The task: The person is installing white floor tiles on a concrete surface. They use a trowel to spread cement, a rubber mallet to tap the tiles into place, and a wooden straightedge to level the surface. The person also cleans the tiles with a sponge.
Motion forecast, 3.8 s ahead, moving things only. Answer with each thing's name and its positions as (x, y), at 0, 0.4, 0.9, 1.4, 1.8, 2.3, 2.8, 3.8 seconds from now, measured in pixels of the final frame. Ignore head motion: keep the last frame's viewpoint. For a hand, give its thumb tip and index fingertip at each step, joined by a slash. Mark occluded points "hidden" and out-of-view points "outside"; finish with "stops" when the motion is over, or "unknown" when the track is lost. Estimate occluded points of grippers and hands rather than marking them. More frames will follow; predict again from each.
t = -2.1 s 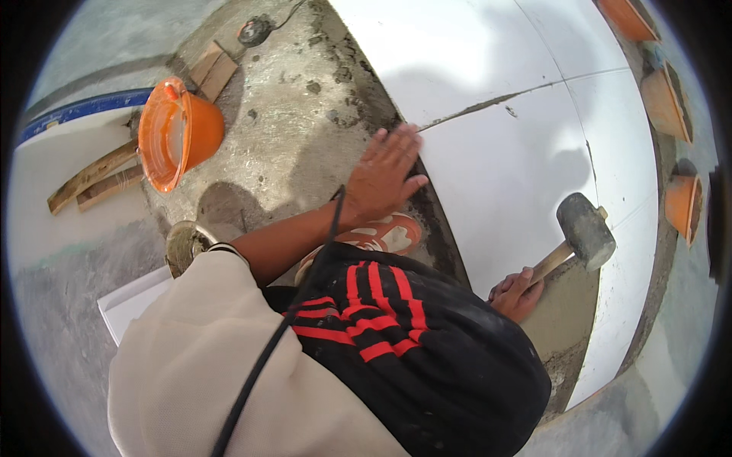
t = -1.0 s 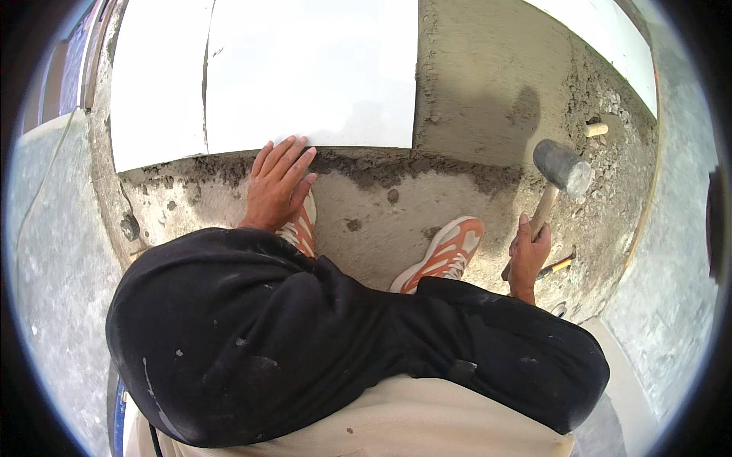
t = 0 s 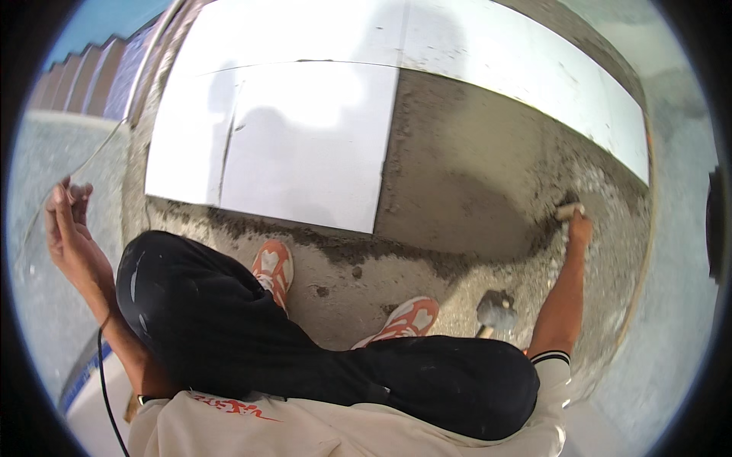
steel trowel with wooden handle: (565, 211) (596, 197) (445, 120) (425, 135) (425, 220) (445, 101) (440, 107) (572, 215)
left hand: (64, 195)/(73, 183) (97, 192)/(104, 166) (114, 213)/(117, 180) (97, 250)/(101, 197) (97, 269)/(96, 208) (99, 268)/(97, 217) (108, 261)/(105, 211) (123, 279)/(110, 217)
right hand: (574, 207)/(580, 216) (581, 199)/(583, 209) (474, 140)/(479, 124) (455, 146)/(465, 140) (456, 243)/(467, 226) (463, 112)/(475, 106) (455, 114)/(464, 107) (578, 242)/(582, 233)

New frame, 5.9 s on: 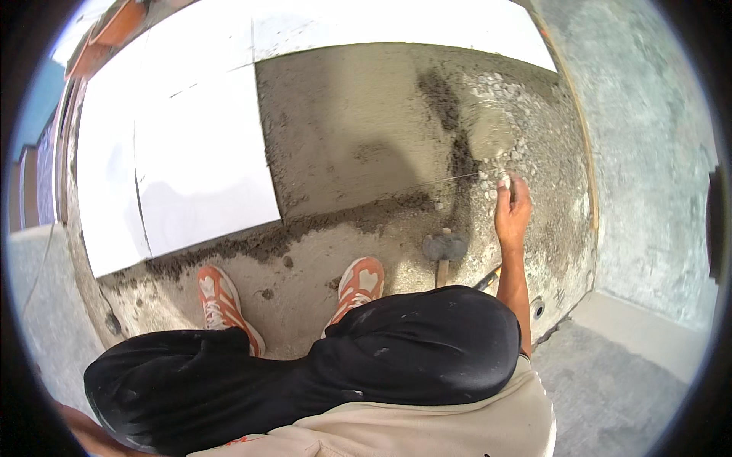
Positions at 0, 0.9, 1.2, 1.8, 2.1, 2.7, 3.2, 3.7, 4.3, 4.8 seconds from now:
steel trowel with wooden handle: (496, 151) (495, 267) stops
wooden straightedge: hidden (479, 347) (473, 335) (533, 281) (535, 156) (358, 153) (318, 54) (305, 50) (308, 61) (311, 51)
right hand: (496, 183)/(503, 173) (492, 309)/(490, 312) (492, 331)/(497, 331) (536, 293)/(539, 287) (506, 209)/(549, 204) (420, 204)/(425, 159) (383, 70)/(373, 53) (370, 58)/(361, 42) (405, 68)/(400, 54) (404, 57)/(401, 43)

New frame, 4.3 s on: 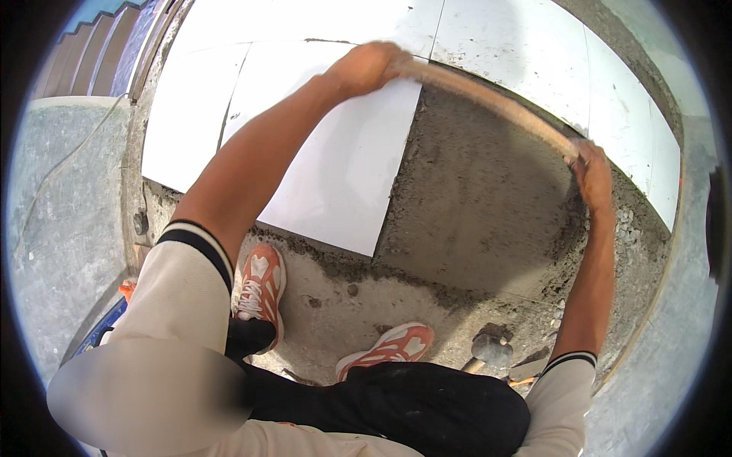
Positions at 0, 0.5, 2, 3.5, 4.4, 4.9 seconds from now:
wooden straightedge: (492, 101) (499, 88) (497, 97) (463, 217) (492, 154) (479, 197)
left hand: (398, 75)/(403, 57) (408, 59)/(412, 41) (405, 62)/(408, 42) (369, 183)/(376, 162) (382, 118)/(390, 97) (371, 159)/(382, 141)
right hand: (570, 158)/(573, 140) (575, 144)/(579, 126) (572, 147)/(577, 129) (546, 248)/(552, 230) (562, 197)/(567, 182) (555, 237)/(558, 221)

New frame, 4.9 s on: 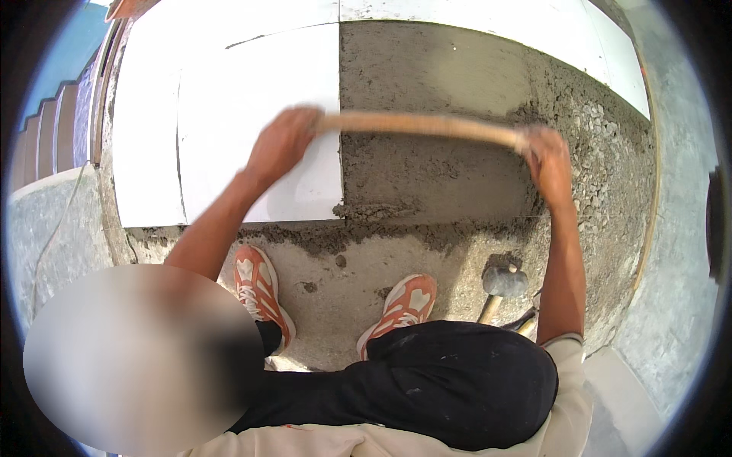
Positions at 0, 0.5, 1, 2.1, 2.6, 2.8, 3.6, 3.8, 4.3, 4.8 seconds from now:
steel trowel with wooden handle: (533, 318) (533, 318) (533, 318) (533, 318) (533, 318) (533, 318) (533, 318) (533, 318) (532, 300) (593, 337)
wooden straightedge: (423, 125) (412, 63) (417, 194) (422, 212) (428, 187) (424, 209) (442, 196) (532, 227) (563, 279) (570, 315)
left hand: (312, 130)/(317, 109) (316, 71)/(316, 51) (318, 192)/(321, 172) (315, 195)/(321, 174) (321, 184)/(325, 163) (321, 203)/(326, 182) (325, 183)/(332, 161) (405, 190)/(426, 167) (530, 257)/(519, 251) (508, 322)/(478, 296)
right hand: (524, 146)/(520, 129) (518, 88)/(514, 70) (518, 205)/(515, 186) (516, 221)/(516, 204) (519, 199)/(518, 182) (518, 217)/(516, 200) (539, 221)/(542, 204) (602, 262)/(613, 249) (519, 316)/(522, 323) (562, 348)/(561, 346)

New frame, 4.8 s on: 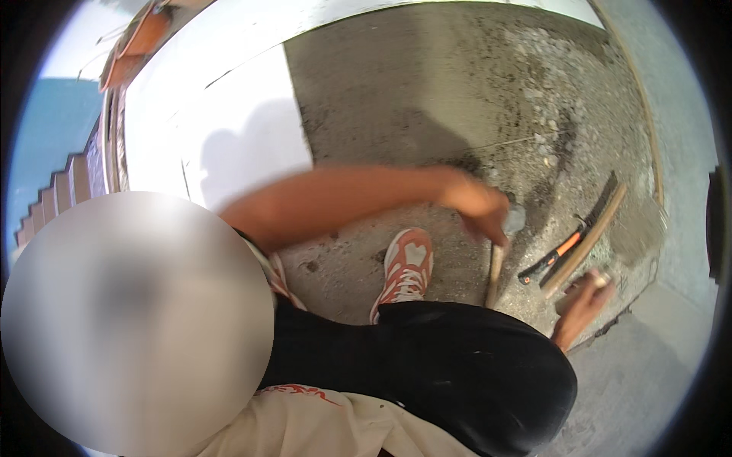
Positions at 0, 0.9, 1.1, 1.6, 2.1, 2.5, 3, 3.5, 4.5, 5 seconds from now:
steel trowel with wooden handle: (623, 251) (382, 187) (356, 189) (489, 134) (324, 200) (362, 149) (364, 163) (346, 173) (389, 140) (374, 155)
left hand: (508, 245)/(471, 230) (176, 135)/(168, 142) (186, 222)/(186, 221) (203, 334)/(211, 336) (196, 364)/(208, 356) (197, 377)/(204, 373) (195, 395)/(200, 389) (210, 411)/(219, 410) (168, 349)/(158, 287) (170, 333)/(161, 269)
right hand: (591, 271)/(591, 271) (398, 217)/(406, 209) (373, 220)/(381, 212) (500, 178)/(507, 168) (347, 241)/(351, 221) (371, 191)/(382, 181) (373, 197)/(378, 192) (346, 205)/(353, 200) (418, 161)/(421, 165) (397, 176)/(404, 178)

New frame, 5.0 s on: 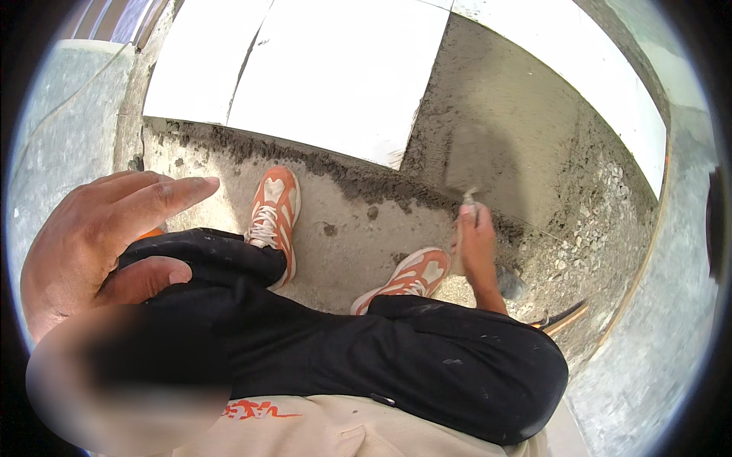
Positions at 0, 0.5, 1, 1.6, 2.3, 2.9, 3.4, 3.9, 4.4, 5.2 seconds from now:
steel trowel with wooden handle: (469, 181) (490, 160) (484, 121) (455, 91) (426, 203) (460, 53) (433, 141) (458, 195) (414, 191) (449, 199)
left hand: (173, 279)/(205, 181) (175, 289)/(208, 192) (170, 303)/(191, 203) (167, 306)/(196, 201) (176, 265)/(217, 167) (175, 232)/(224, 141) (179, 232)/(239, 139) (186, 233)/(243, 145) (196, 241)/(253, 148) (192, 235)/(252, 152)
right hand: (466, 206)/(464, 207) (499, 197)/(507, 187) (502, 141)/(508, 129) (452, 101)/(454, 107) (412, 227)/(425, 225) (458, 57)/(459, 68) (426, 157)/(430, 165) (438, 222)/(441, 223) (400, 222)/(407, 222) (436, 219)/(439, 222)

